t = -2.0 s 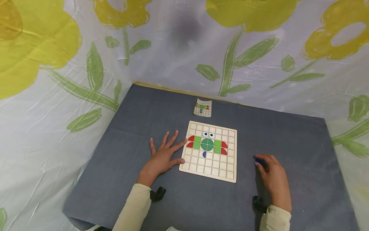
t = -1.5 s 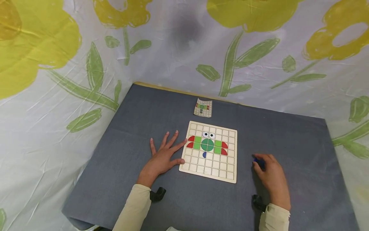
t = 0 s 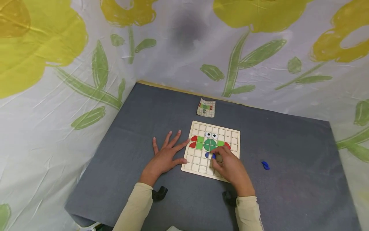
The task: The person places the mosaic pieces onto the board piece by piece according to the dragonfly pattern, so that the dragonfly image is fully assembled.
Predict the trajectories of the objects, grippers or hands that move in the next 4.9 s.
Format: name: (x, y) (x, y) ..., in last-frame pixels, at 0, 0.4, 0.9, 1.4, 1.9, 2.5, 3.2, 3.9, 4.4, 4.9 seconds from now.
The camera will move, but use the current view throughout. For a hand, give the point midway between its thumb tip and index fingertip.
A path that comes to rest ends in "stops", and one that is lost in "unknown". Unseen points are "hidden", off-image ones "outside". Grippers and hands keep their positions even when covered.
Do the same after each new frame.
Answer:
right hand: (208, 155) (206, 155) (206, 155) (206, 156) (206, 156) (220, 154) (250, 155) (262, 160) (260, 160) (257, 159)

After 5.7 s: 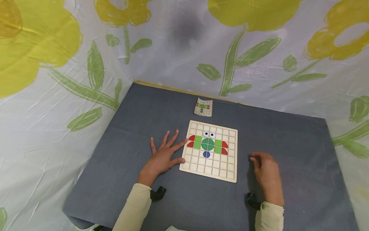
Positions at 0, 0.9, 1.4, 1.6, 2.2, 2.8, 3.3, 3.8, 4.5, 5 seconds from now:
right hand: (246, 155) (201, 157) (196, 161) (196, 162) (199, 161) (201, 162) (221, 155) (249, 158) (259, 165) (261, 164)

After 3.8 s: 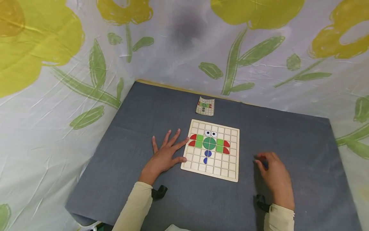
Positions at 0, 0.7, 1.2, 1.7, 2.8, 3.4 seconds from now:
blue semicircle mosaic piece: (266, 165) (266, 165) (266, 164) (254, 159) (210, 160) (208, 161)
right hand: (250, 158) (261, 165) (263, 163) (250, 161) (206, 160) (205, 160)

